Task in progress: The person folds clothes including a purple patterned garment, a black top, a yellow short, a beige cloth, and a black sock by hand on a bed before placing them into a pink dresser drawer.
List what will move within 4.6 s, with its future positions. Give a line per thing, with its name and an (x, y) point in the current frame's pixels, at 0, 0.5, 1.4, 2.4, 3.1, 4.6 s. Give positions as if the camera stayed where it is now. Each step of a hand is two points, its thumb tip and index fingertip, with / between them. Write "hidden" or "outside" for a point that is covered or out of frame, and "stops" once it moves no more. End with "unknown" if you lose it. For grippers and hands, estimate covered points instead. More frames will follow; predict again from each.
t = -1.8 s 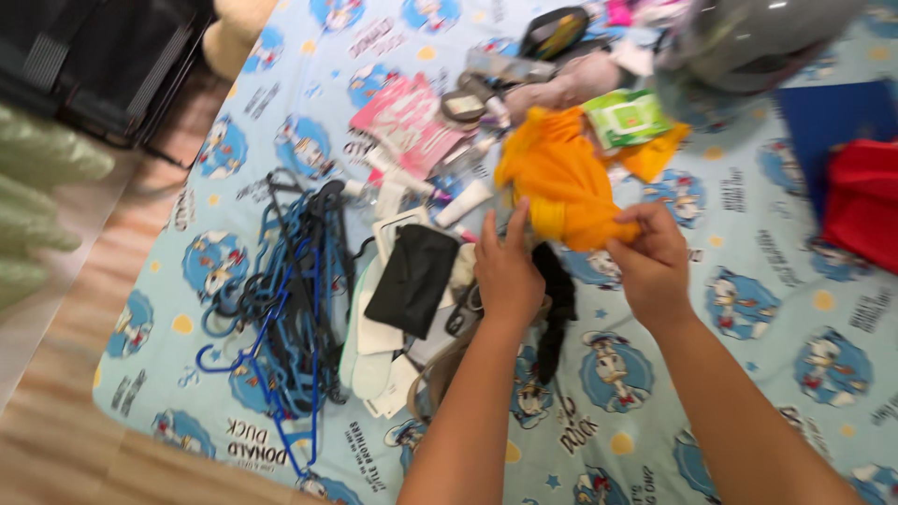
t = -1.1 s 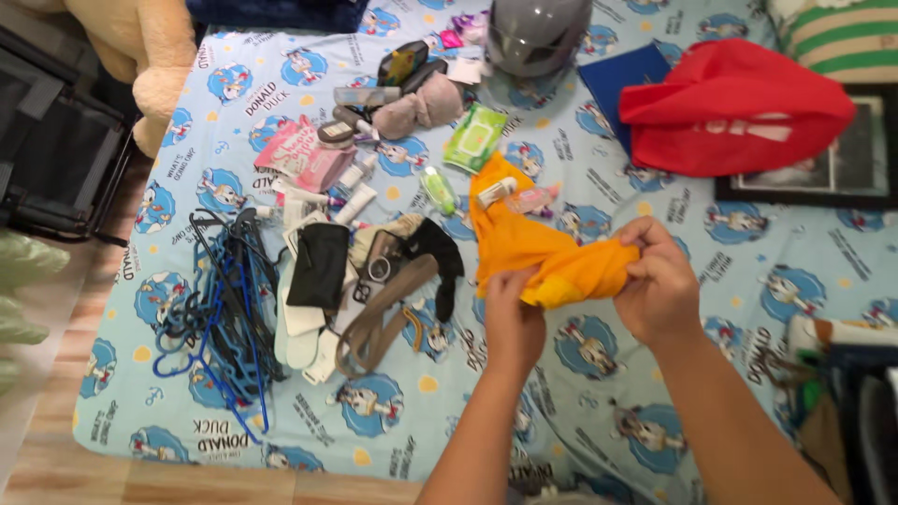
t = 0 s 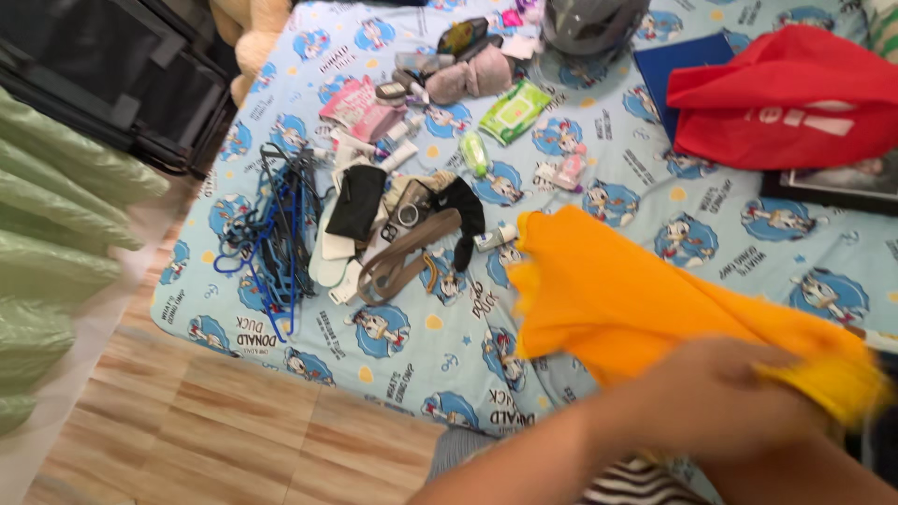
yellow shorts: (645, 309) (591, 331) (598, 314) (614, 327) (573, 322) (652, 238)
left hand: (806, 413)/(827, 401) (494, 245)/(503, 243) (512, 317)/(502, 301) (708, 434)/(737, 412) (494, 275)/(500, 284) (510, 230)/(524, 217)
right hand: (588, 244)/(560, 233) (657, 274)/(620, 261) (693, 296)/(656, 282) (592, 291)/(579, 280) (650, 295)/(625, 296) (889, 190)/(863, 168)

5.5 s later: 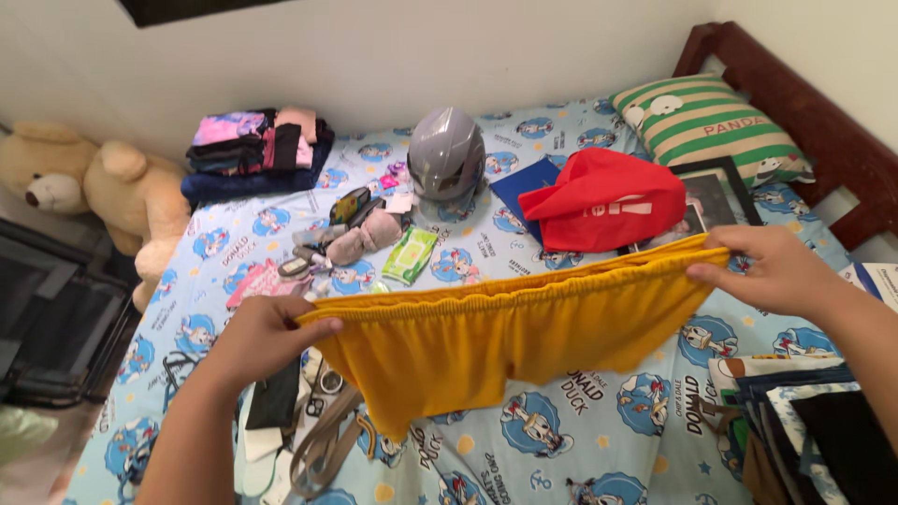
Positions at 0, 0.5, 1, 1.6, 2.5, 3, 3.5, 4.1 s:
yellow shorts: (512, 334) (518, 342) (523, 317) (533, 396) (504, 364) (469, 344) (540, 282) (574, 419)
left hand: (335, 328)/(319, 335) (340, 310)/(318, 305) (323, 277)/(327, 259) (545, 336)/(540, 318) (620, 299)/(552, 265) (439, 253)/(414, 238) (418, 300)/(409, 284) (437, 491)/(439, 467)
right hand: (691, 274)/(701, 261) (719, 252)/(707, 244) (753, 235)/(733, 225) (562, 313)/(556, 305) (530, 383)/(527, 344) (588, 368)/(581, 364) (689, 318)/(691, 313) (727, 504)/(711, 488)

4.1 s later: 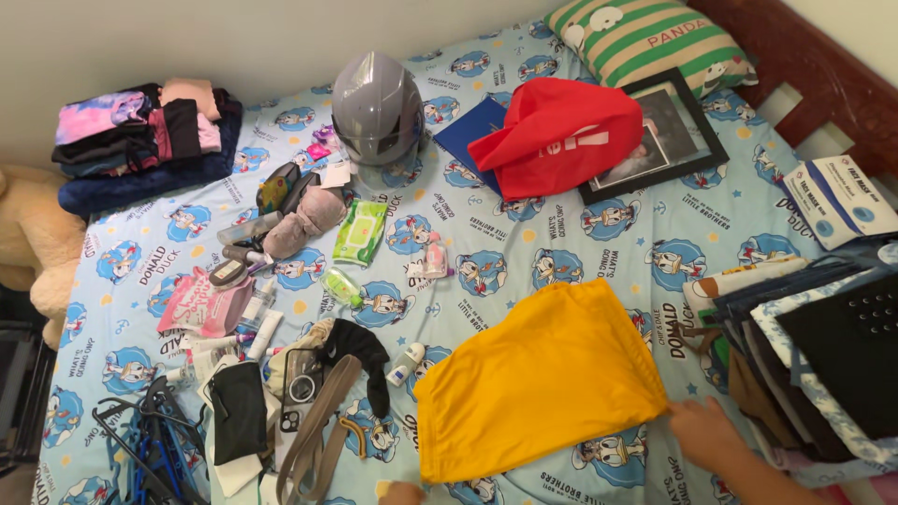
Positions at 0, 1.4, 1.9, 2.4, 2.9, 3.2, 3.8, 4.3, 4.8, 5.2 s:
yellow shorts: (540, 382) (525, 371) (522, 373) (520, 380) (520, 382) (470, 373) (414, 315) (403, 336) (473, 307) (518, 380)
left hand: (414, 481)/(413, 456) (450, 435)/(437, 404) (466, 386)/(449, 358) (422, 396)/(403, 407) (418, 377)/(425, 382) (400, 378)/(404, 362) (378, 310)/(366, 280) (331, 307)/(310, 274) (397, 368)/(399, 341) (466, 495)/(472, 478)
right hand: (689, 436)/(673, 422) (610, 402)/(609, 362) (538, 339)/(523, 315) (520, 319)/(531, 309) (528, 310)/(531, 299) (542, 277)/(526, 279) (526, 302)/(507, 257) (520, 283)/(511, 275) (598, 277)/(581, 265) (622, 391)/(607, 391)

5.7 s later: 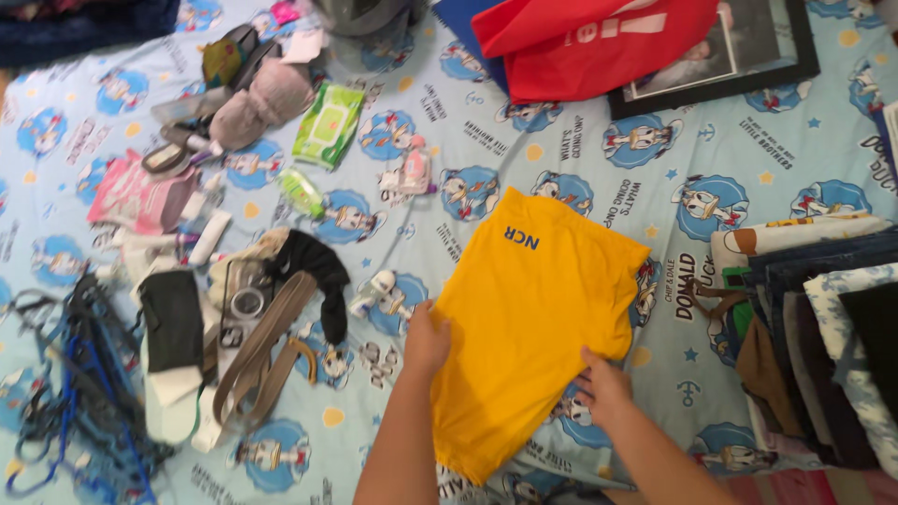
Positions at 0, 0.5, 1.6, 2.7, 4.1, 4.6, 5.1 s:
yellow shorts: (530, 325) (541, 295) (550, 357) (604, 327) outside stops
left hand: (446, 322)/(428, 301) (471, 258)/(475, 252) (486, 383)/(463, 383) (578, 297)/(598, 287) (690, 255)/(696, 184) (386, 305)/(363, 248) (310, 337)/(292, 302)
right hand: (583, 349)/(582, 357) (642, 277)/(620, 263) (618, 365)/(637, 366) (680, 345)/(629, 320) (823, 206)/(892, 145) (470, 262)/(479, 202) (398, 305)/(400, 255)

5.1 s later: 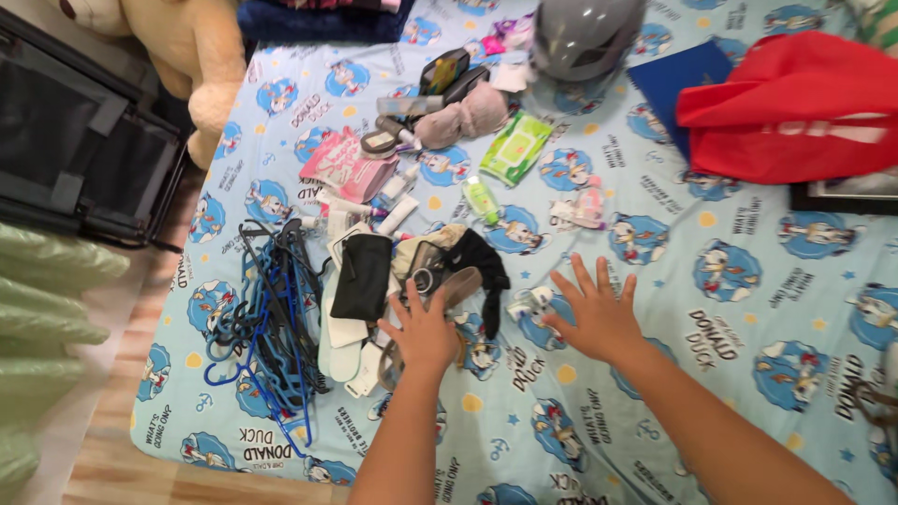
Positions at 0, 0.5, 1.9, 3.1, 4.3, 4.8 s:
beige underwear cloth: (428, 241) (430, 212) (645, 345) (671, 366) (672, 331) (714, 346)
black sock: (484, 267) (484, 267) (678, 301) hidden hidden (614, 275)
left hand: (450, 328)/(441, 291) (405, 239)/(407, 221) (592, 337)/(585, 328) (583, 352)/(544, 365) (576, 342)/(554, 331) (594, 336)/(569, 334)
right hand: (546, 321)/(556, 274) (496, 300)/(498, 290) (688, 352)/(693, 339) (749, 337)/(728, 319) (788, 299)/(796, 304) (845, 327)/(805, 314)

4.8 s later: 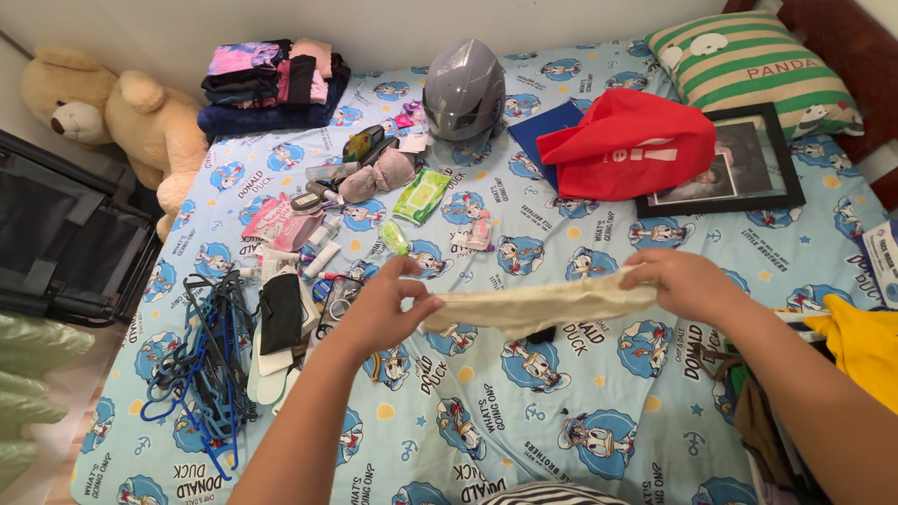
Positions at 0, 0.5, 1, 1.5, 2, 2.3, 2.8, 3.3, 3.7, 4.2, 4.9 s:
beige underwear cloth: (536, 306) (544, 302) (545, 365) (525, 379) (540, 353) (543, 356) (587, 313) (558, 373) (557, 396) (566, 387) (667, 391)
left hand: (440, 304)/(426, 308) (447, 296)/(439, 293) (462, 402)/(463, 392) (446, 385)/(445, 377) (503, 329)/(507, 318) (539, 346)/(537, 333) (551, 339)/(564, 320) (524, 404)/(541, 382) (529, 424)/(539, 411) (561, 390)/(551, 375) (571, 356)/(574, 360)
right hand: (654, 288)/(627, 282) (653, 279)/(643, 266) (662, 420)/(644, 404) (621, 413)/(605, 394) (559, 391)/(554, 400) (549, 370)/(540, 374) (588, 361)/(592, 342) (559, 436)/(561, 426) (564, 450)/(560, 440) (563, 386)/(580, 373) (681, 384)/(669, 373)

